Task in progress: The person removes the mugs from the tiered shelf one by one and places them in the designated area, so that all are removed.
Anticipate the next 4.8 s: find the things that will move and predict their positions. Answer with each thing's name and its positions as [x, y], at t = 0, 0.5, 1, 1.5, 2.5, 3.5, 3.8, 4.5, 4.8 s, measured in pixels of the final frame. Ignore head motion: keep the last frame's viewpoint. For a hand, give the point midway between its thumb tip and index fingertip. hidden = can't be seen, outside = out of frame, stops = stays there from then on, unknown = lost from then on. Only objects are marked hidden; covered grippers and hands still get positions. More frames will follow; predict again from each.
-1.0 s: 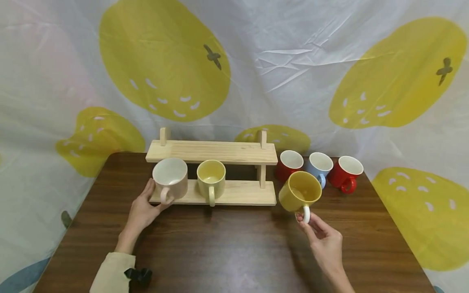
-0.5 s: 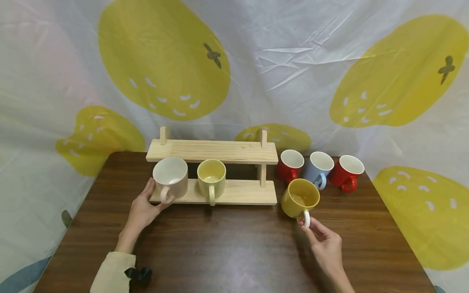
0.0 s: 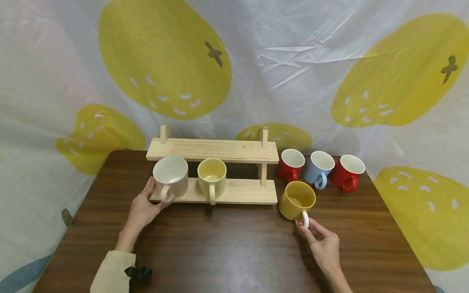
pale yellow mug: [212, 177] [212, 177] [212, 177] [212, 177] [212, 177] [212, 178] [215, 180] [234, 170] [249, 165]
right hand: [300, 218] [299, 216] [308, 207] [293, 192] [228, 191] [215, 196] [217, 196] [237, 190] [252, 188]

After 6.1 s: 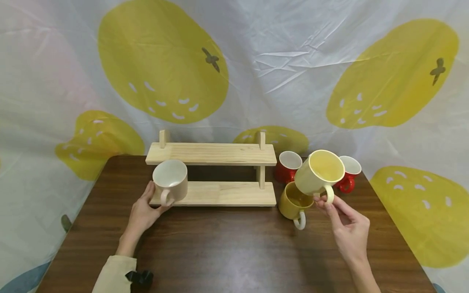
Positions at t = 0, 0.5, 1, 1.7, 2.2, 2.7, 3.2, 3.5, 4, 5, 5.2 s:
pale yellow mug: [320, 173] [343, 181] [342, 190] [334, 199] [329, 202] stops
right hand: [321, 196] [342, 202] [343, 209] [336, 215] [331, 217] [329, 216] [332, 216] [343, 210] [346, 187] [251, 174] [232, 179]

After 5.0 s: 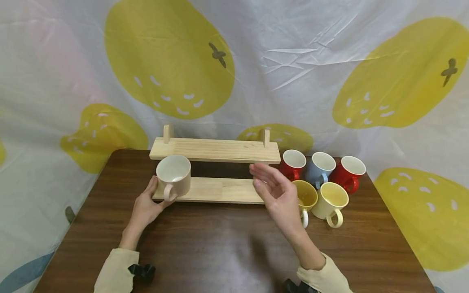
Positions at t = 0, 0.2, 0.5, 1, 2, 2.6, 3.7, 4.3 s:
large pale pink mug: [174, 176] [174, 176] [174, 176] [174, 176] [173, 176] [177, 174] [223, 165] [284, 165]
right hand: [255, 172] [236, 176] [212, 186] [186, 194] [179, 195] [189, 192] [232, 189] [288, 193]

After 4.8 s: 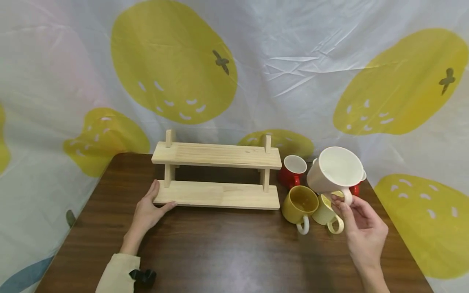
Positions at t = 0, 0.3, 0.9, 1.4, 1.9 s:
large pale pink mug: [336, 171] [359, 173] [386, 190] [375, 204] [366, 210]
right hand: [337, 198] [358, 198] [383, 208] [373, 220] [365, 225]

